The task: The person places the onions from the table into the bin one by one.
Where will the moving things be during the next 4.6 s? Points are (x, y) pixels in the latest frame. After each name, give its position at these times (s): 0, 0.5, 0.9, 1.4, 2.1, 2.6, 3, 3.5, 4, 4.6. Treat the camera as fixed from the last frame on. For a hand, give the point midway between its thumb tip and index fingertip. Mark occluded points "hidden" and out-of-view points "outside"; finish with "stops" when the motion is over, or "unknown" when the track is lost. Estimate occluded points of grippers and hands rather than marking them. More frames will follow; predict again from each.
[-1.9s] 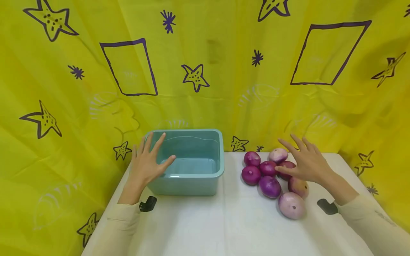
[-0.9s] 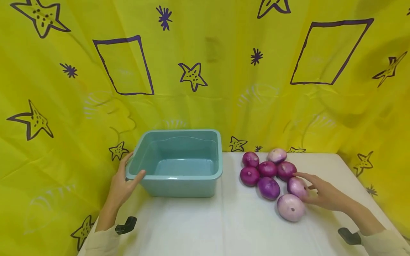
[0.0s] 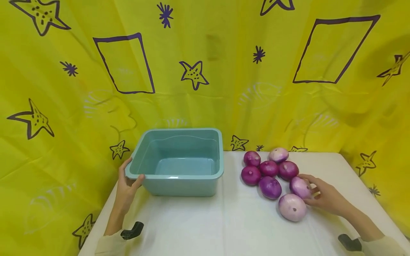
pale pink and purple onion: (300, 187) (305, 173) (299, 154) (294, 146) (274, 131) (235, 124) (217, 125) (194, 129) (176, 137) (174, 165)
right hand: (304, 190) (308, 176) (302, 157) (296, 147) (277, 132) (239, 125) (221, 125) (199, 129) (182, 137) (182, 135)

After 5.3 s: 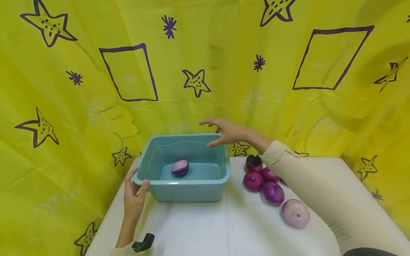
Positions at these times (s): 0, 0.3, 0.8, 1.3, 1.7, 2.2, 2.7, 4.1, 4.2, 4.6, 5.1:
dark red onion: (291, 177) (291, 177) (291, 177) (291, 177) (291, 177) (291, 175) (291, 176) (287, 127) (286, 125) (281, 125) (258, 123)
right hand: (207, 136) (234, 136) (270, 145) (287, 166) (293, 176) (292, 177) (292, 177) (287, 128) (287, 126) (282, 125) (259, 124)

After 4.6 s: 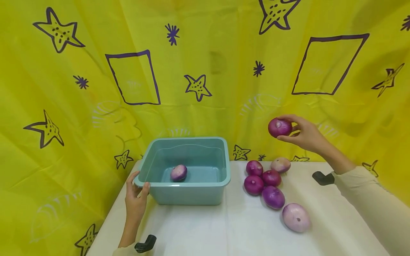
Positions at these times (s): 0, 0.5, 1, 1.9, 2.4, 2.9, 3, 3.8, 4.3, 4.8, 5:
dark red onion: (280, 128) (257, 126) (221, 134) (193, 149) (191, 153) (210, 169) stops
right hand: (282, 129) (259, 128) (221, 136) (192, 151) (191, 155) (190, 151) (190, 150) (228, 135) (265, 143) (280, 155) (283, 160)

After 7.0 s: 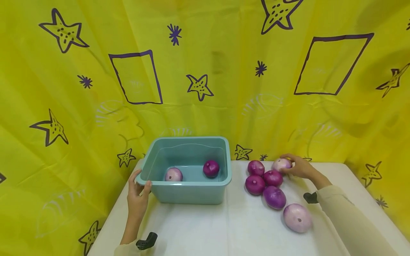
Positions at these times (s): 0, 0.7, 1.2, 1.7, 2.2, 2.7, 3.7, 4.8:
pale pink onion: (282, 166) (287, 151) (287, 131) (288, 129) (271, 129) (233, 132) (191, 146) (195, 171)
right hand: (284, 165) (289, 151) (291, 133) (291, 130) (273, 130) (235, 132) (192, 146) (188, 151)

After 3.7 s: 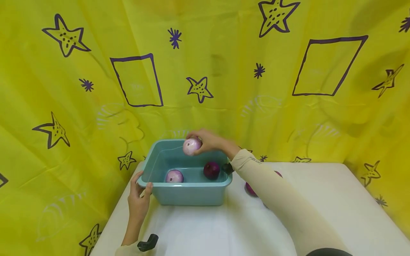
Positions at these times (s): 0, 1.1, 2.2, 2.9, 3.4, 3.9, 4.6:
pale pink onion: (192, 146) (196, 172) stops
large pale pink onion: (298, 218) (298, 218) (298, 218) (298, 218) (298, 218) (299, 214) (296, 209)
right hand: (192, 147) (188, 153) (213, 144) (269, 172) (295, 205) (299, 212) (297, 208)

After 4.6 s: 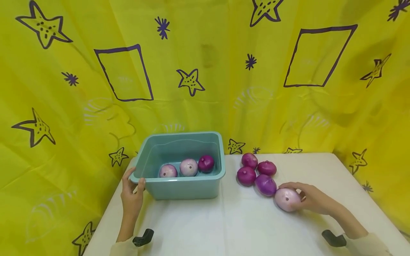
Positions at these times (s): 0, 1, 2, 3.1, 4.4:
large pale pink onion: (288, 199) (288, 165) (270, 124) (197, 131) (172, 162)
right hand: (288, 198) (288, 165) (273, 123) (198, 130) (178, 143)

